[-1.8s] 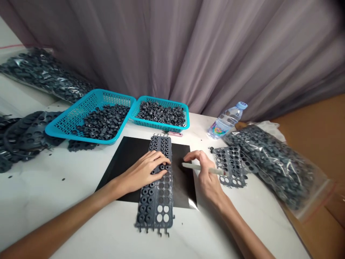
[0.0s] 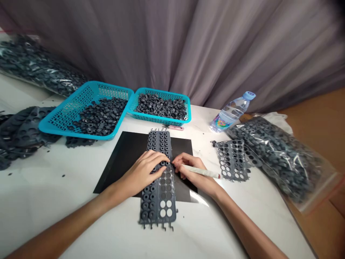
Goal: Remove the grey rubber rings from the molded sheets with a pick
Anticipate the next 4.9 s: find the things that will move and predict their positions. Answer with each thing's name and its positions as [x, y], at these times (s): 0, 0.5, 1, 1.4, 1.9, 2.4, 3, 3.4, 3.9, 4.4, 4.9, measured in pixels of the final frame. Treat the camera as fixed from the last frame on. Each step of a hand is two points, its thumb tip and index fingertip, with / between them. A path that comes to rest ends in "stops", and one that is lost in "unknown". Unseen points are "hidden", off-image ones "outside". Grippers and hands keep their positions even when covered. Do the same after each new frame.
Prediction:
right hand: [178, 166]/[175, 166] [177, 169]/[173, 167] [178, 158]/[176, 158] [178, 158]/[176, 158] [178, 158]/[176, 160] [177, 158]/[174, 161] [177, 168]/[175, 165] [176, 169]/[173, 167] stops

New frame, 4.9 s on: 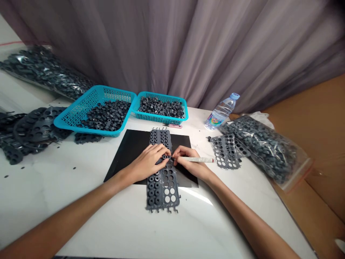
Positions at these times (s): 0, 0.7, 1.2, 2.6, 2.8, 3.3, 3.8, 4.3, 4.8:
white pen-shaped pick: [194, 160] [195, 161] [195, 161] [198, 158] [199, 157] [203, 158] [203, 156] [208, 151] [212, 149]
right hand: [178, 159]/[175, 158] [176, 160]/[175, 160] [177, 160]/[175, 157] [179, 149]/[176, 152] [186, 142]/[174, 152] [188, 141]/[176, 147] [187, 143]/[180, 145] [192, 141]/[186, 143] [196, 144]/[190, 143]

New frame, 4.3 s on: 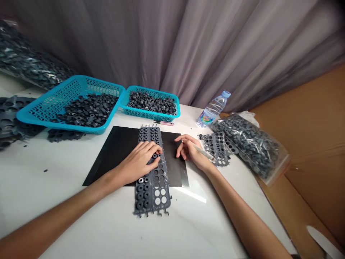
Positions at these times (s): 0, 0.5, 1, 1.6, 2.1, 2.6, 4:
white pen-shaped pick: [199, 149] [203, 147] [200, 147] [204, 146] [200, 145] [201, 142] [188, 157]
right hand: [183, 139]/[177, 141] [188, 141]/[182, 141] [185, 144]/[180, 141] [187, 139]/[180, 141] [186, 136]/[179, 144] [194, 132]/[179, 141] [168, 156]/[169, 157]

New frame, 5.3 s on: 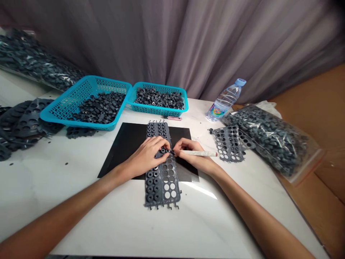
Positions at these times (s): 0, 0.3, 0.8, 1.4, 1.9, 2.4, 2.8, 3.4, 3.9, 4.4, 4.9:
white pen-shaped pick: [196, 153] [195, 153] [196, 155] [201, 153] [198, 156] [201, 153] [202, 156] [200, 158] stops
left hand: [168, 153]/[168, 150] [168, 153]/[171, 149] [165, 152]/[169, 154] [166, 147]/[169, 146] [167, 150]/[170, 147] [165, 147]/[157, 140] [162, 143]/[150, 150] [173, 148]/[171, 141] [169, 147]/[166, 140] [168, 146]/[165, 142] [168, 145]/[164, 147]
right hand: [178, 153]/[177, 152] [178, 154]/[177, 152] [176, 155]/[177, 154] [178, 142]/[177, 149] [174, 147]/[173, 152] stops

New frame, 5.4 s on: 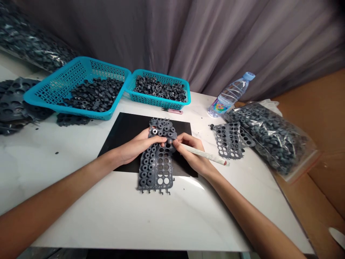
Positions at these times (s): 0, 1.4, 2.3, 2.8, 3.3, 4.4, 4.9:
white pen-shaped pick: [203, 153] [204, 152] [203, 150] [203, 147] [201, 148] [197, 147] [197, 147]
left hand: [168, 138]/[166, 137] [169, 139]/[166, 137] [162, 137]/[150, 123] [165, 140]/[172, 136] [165, 145]/[172, 139] [168, 147]/[171, 141] [168, 146]/[170, 143]
right hand: [175, 142]/[177, 147] [175, 141]/[177, 147] [180, 135]/[179, 140] [179, 139]/[179, 142] [179, 140]/[178, 141] [178, 144]/[176, 143] [179, 146]/[177, 144]

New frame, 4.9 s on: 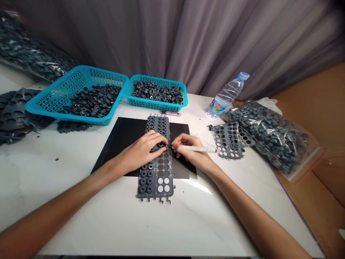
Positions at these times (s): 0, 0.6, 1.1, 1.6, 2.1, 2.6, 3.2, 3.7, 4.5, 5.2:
white pen-shaped pick: [195, 149] [196, 149] [194, 149] [193, 155] [201, 145] [200, 146] [199, 147] [200, 147] [184, 153] [170, 153]
small grey rubber ring: hidden hidden [169, 146] [167, 138] [169, 144] [171, 149] [171, 151] [171, 151] [170, 150] [170, 145]
left hand: [166, 148]/[168, 146] [165, 147]/[169, 145] [166, 147]/[167, 146] [160, 136]/[166, 138] [167, 143]/[171, 141] [168, 147]/[175, 145] [170, 149]/[176, 146] [171, 150]/[174, 147] [171, 148]/[175, 145] [169, 145]/[176, 141]
right hand: [177, 148]/[175, 146] [177, 149]/[175, 146] [175, 150]/[174, 148] [174, 150]/[174, 151] [179, 141]/[178, 141] [178, 143]/[177, 143] [177, 142]/[177, 144] [177, 138]/[177, 144] [179, 141]/[174, 132] [179, 134]/[176, 122]

